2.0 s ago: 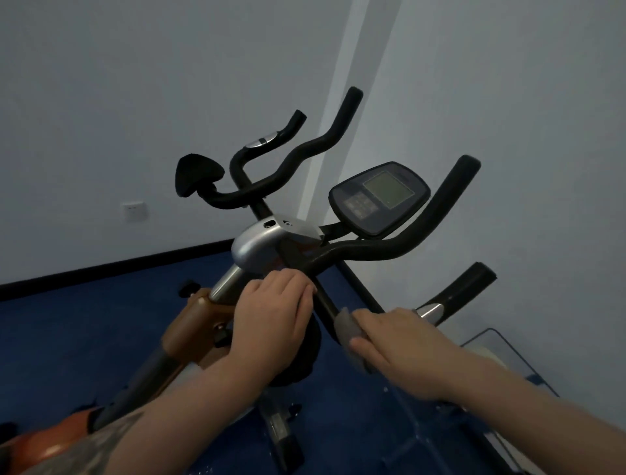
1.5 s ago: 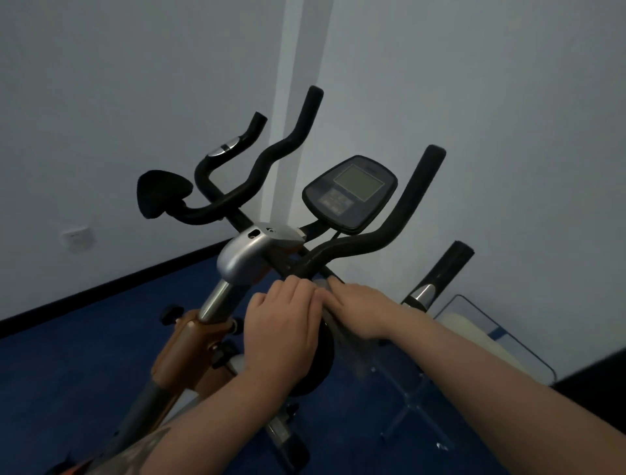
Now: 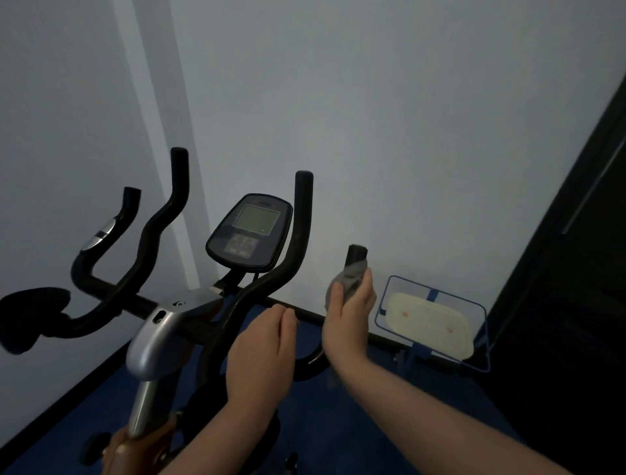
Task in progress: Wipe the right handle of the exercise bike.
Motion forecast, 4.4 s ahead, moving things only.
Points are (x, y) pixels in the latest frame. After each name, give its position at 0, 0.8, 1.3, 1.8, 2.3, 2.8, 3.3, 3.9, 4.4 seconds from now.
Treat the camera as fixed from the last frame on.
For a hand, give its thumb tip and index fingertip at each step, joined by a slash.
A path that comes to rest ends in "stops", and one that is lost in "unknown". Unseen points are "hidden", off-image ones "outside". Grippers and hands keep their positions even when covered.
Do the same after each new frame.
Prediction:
grey cleaning cloth: (347, 281) (303, 350) (281, 358) (243, 344) (247, 354) (345, 296) (358, 243) (357, 252) (359, 247)
left hand: (288, 313)/(294, 336) (285, 314)/(294, 336) (248, 344)/(257, 345) (222, 351)/(228, 347) (231, 353)/(235, 351) (291, 312)/(292, 318) (294, 313)/(291, 327) stops
right hand: (341, 278)/(366, 261) (304, 358)/(301, 345) (280, 370)/(285, 349) (238, 360)/(245, 337) (248, 373)/(240, 338) (338, 333)/(342, 292) (349, 246)/(356, 230) (348, 247)/(363, 235) (343, 259)/(375, 238)

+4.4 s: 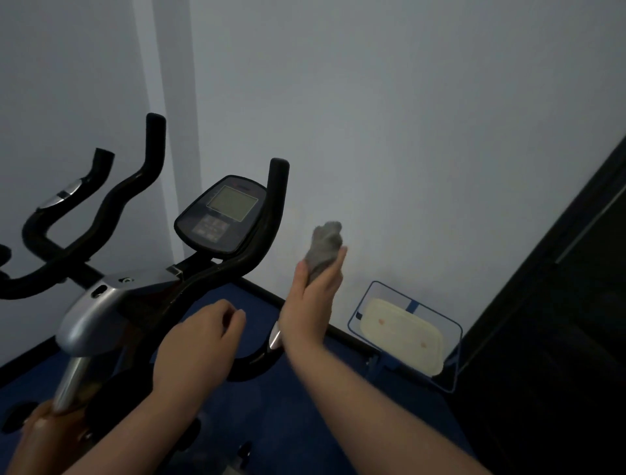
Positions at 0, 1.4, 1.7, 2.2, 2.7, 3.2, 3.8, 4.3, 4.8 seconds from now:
grey cleaning cloth: (324, 249) (188, 344) (182, 344) (113, 335) (127, 336) (210, 268) (165, 294) (217, 283) (195, 337)
left hand: (239, 306)/(235, 325) (126, 357)/(133, 354) (108, 357)/(120, 355) (73, 373)/(90, 374) (91, 367)/(87, 349) (129, 287)/(131, 272) (132, 290)/(147, 289) (147, 292)/(165, 288) (152, 290)/(167, 290)
right hand: (303, 260)/(343, 242) (188, 349)/(190, 326) (174, 339)/(181, 330) (122, 339)/(80, 323) (139, 347)/(130, 345) (214, 268)/(210, 266) (170, 321)/(154, 309) (204, 293)/(231, 263) (188, 315)/(191, 328)

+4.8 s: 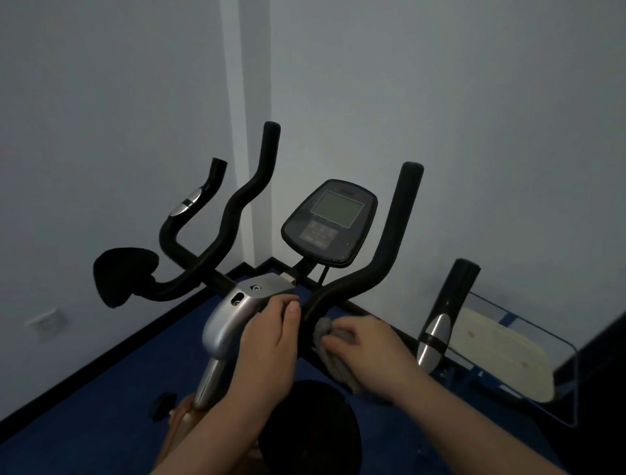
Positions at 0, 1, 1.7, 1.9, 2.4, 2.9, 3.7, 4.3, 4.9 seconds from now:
grey cleaning cloth: (333, 353) (390, 239) (366, 258) (371, 270) (376, 249) (317, 281) (313, 285) (316, 317) (386, 276)
left hand: (293, 303)/(306, 303) (335, 271)/(332, 287) (305, 281)/(320, 294) (294, 279)/(313, 290) (309, 293)/(320, 293) (283, 360)/(285, 343) (253, 379)/(271, 366) (259, 326)/(280, 324) (318, 280)/(331, 284)
right hand: (325, 330)/(326, 342) (387, 229)/(380, 224) (361, 270)/(355, 260) (374, 252)/(363, 243) (378, 245)/(374, 242) (308, 298)/(303, 295) (302, 305)/(294, 302) (302, 307)/(290, 307) (367, 240)/(361, 247)

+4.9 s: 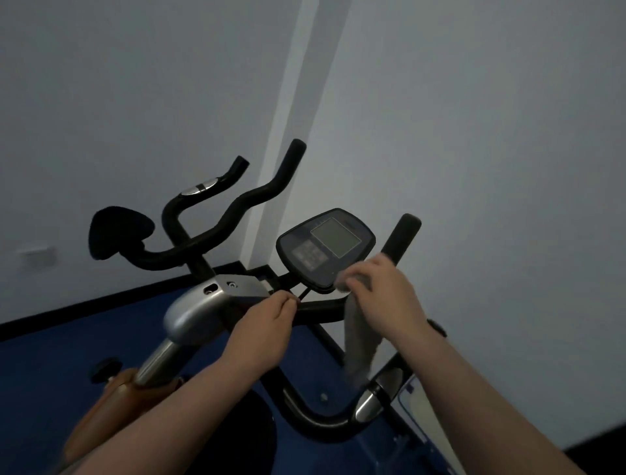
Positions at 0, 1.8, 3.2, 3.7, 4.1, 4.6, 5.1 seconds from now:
grey cleaning cloth: (356, 313) (295, 298) (265, 333) (311, 317) (286, 311) (463, 257) (417, 230)
left hand: (291, 296)/(302, 304) (203, 361)/(211, 346) (223, 335)/(242, 344) (256, 298)/(278, 314) (258, 286)/(282, 316) (360, 223)/(378, 241) (374, 218)/(401, 229)
right hand: (349, 273)/(342, 278) (300, 290)/(296, 290) (257, 345)/(246, 343) (307, 300)/(301, 300) (273, 315)/(264, 312) (452, 258)/(467, 233) (419, 228)/(425, 217)

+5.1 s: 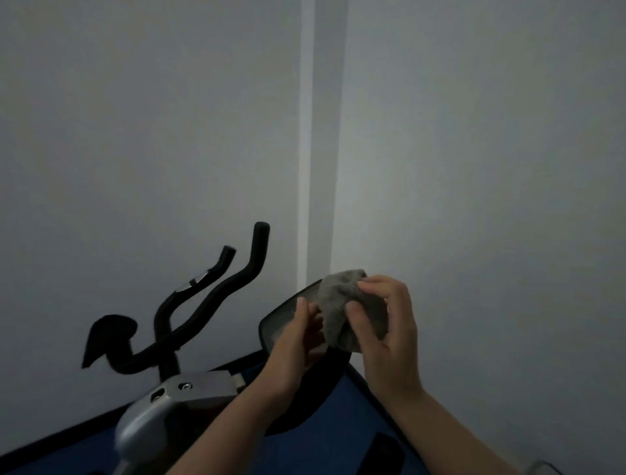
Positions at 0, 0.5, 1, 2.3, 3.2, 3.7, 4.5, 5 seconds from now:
grey cleaning cloth: (346, 306) (341, 346) (357, 309) (343, 325) (344, 365) (347, 338) (330, 342) (311, 352)
left hand: (304, 296)/(346, 302) (292, 312)/(328, 334) (294, 313)/(328, 335) (286, 323)/(327, 347) (287, 326)/(326, 348) (292, 324)/(327, 345) (290, 387)/(277, 418) (206, 455)/(218, 394)
right hand: (346, 303)/(355, 287) (334, 361)/(340, 351) (351, 307)/(360, 300) (350, 315)/(352, 324) (339, 356)/(355, 369) (344, 328)/(361, 341) (320, 345)/(336, 340) (307, 346)/(320, 349)

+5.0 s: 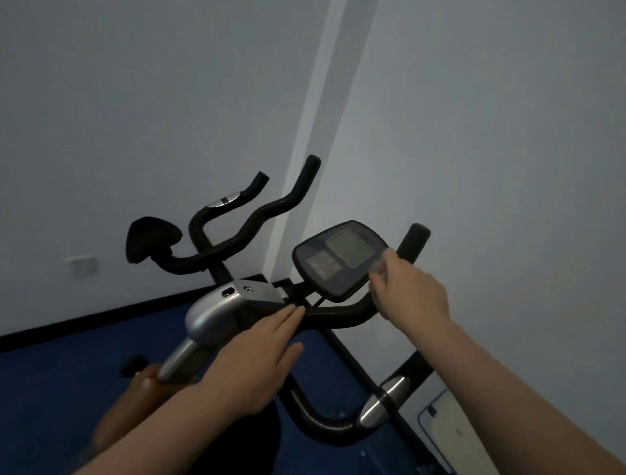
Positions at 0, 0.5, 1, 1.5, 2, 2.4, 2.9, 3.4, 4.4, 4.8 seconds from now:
grey cleaning cloth: (378, 272) (324, 298) (317, 298) (254, 308) (236, 332) (278, 294) (251, 277) (222, 286) (316, 247) (306, 245)
left hand: (302, 335)/(302, 293) (250, 356)/(256, 332) (241, 358)/(253, 340) (238, 362)/(242, 353) (238, 361)/(241, 357) (209, 327)/(216, 321) (194, 294)/(212, 294) (197, 290)/(213, 292) (283, 268)/(281, 280) (283, 267)/(278, 280)
right hand: (375, 267)/(385, 271) (318, 302)/(320, 308) (322, 297)/(323, 280) (244, 310)/(249, 294) (227, 341)/(218, 336) (265, 292)/(266, 281) (252, 275)/(254, 266) (223, 292)/(216, 273) (320, 252)/(329, 252) (312, 253)/(310, 244)

